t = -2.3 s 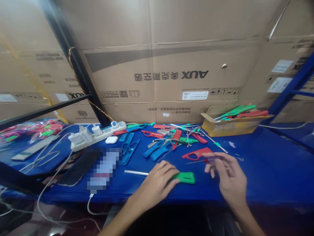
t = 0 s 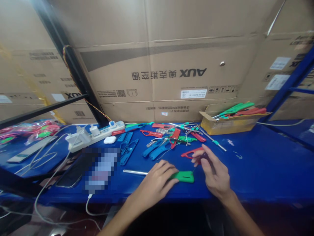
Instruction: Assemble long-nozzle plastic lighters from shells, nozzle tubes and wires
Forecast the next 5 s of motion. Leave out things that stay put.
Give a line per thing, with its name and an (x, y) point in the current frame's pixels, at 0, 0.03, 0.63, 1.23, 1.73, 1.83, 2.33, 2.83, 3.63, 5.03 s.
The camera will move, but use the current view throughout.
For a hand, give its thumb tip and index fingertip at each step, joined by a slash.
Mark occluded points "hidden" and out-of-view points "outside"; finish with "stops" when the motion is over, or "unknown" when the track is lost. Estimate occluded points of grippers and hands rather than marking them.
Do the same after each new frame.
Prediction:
right hand: (201, 160)/(202, 145) (201, 160)/(202, 145) (196, 165)/(199, 156) (203, 161)/(197, 150) (200, 163)/(200, 152) (199, 163)/(199, 156) (201, 163)/(199, 150) (203, 162)/(199, 149) (204, 161)/(200, 150) (200, 164)/(196, 154)

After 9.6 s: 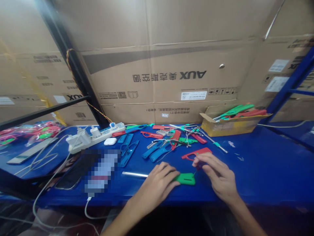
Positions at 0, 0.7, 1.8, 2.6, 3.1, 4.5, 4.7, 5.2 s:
green long-nozzle lighter: (179, 178) (179, 177) (179, 177) (170, 177) (177, 159) (178, 159) (180, 156) (210, 131)
small screwdriver: (200, 166) (202, 166) (207, 166) (180, 162) stops
left hand: (180, 184)/(183, 175) (180, 185)/(182, 175) (181, 184)/(183, 175) (166, 170)/(171, 171) (182, 192)/(181, 191) stops
right hand: (201, 165)/(195, 160) (204, 164)/(198, 157) (205, 165)/(205, 158) (172, 187)/(167, 173) (183, 168)/(182, 166) (185, 165)/(188, 170) (186, 162)/(186, 168) unknown

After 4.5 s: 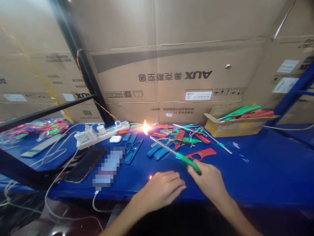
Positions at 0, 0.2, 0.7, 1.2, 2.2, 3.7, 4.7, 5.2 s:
green long-nozzle lighter: (182, 158) (184, 155) (216, 130) (241, 111) stops
red lighter shell half: (157, 134) (157, 134) (157, 134) (157, 134) (158, 135) (192, 164) (188, 171) (188, 171)
left hand: (184, 188)/(182, 189) (184, 188)/(182, 189) (185, 188)/(184, 189) (185, 188)/(185, 189) (151, 134)/(154, 134) (190, 173)/(189, 160) (174, 134)/(178, 133) (177, 134)/(176, 126)

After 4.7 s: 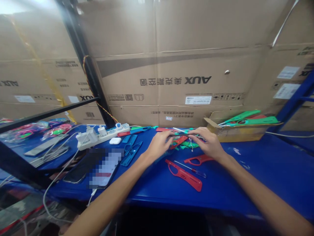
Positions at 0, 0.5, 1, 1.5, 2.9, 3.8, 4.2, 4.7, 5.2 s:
metal nozzle tube with wire: hidden hidden (181, 133) (182, 133) (182, 133) (183, 133) (183, 133) (175, 114) (177, 116)
metal nozzle tube with green collar: (185, 131) (185, 132) (186, 133) (186, 133) (187, 133) (187, 133) (187, 132) (189, 133) (193, 126)
left hand: (173, 138)/(177, 137) (176, 137)/(175, 130) (175, 136)/(178, 132) (176, 137)/(180, 135) (178, 136)/(182, 133) (177, 135)/(180, 140) (177, 134)/(179, 137) (164, 123)/(167, 126) (165, 124)/(168, 127)
right hand: (191, 137)/(187, 135) (193, 133)/(192, 133) (195, 131)/(195, 134) (197, 128)/(196, 131) (194, 131)/(194, 131) (195, 132)/(194, 131) (196, 131)/(194, 128) (191, 136)/(187, 135) (198, 130)/(192, 131)

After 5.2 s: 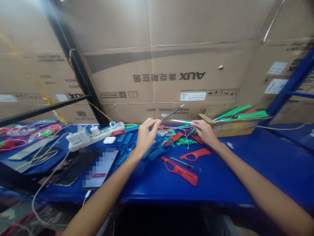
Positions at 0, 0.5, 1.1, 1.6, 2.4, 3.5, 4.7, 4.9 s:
metal nozzle tube with wire: (172, 113) (171, 113) (173, 114) (174, 115) (175, 116) (181, 124) (187, 129) (188, 129)
metal nozzle tube with green collar: (188, 123) (202, 109) (175, 132) (173, 135) (173, 135) hidden hidden hidden
left hand: (160, 122)/(163, 124) (160, 121)/(163, 124) (161, 122)/(163, 125) (162, 123)/(164, 126) (163, 124)/(165, 127) (168, 128)/(170, 130) (174, 134)/(176, 136) (175, 136)/(177, 138)
right hand: (193, 126)/(188, 127) (209, 115)/(209, 111) (179, 133)/(179, 134) (202, 133)/(195, 132) (199, 120)/(198, 117) (200, 122)/(191, 117) (184, 134)/(177, 128) (183, 135)/(176, 127)

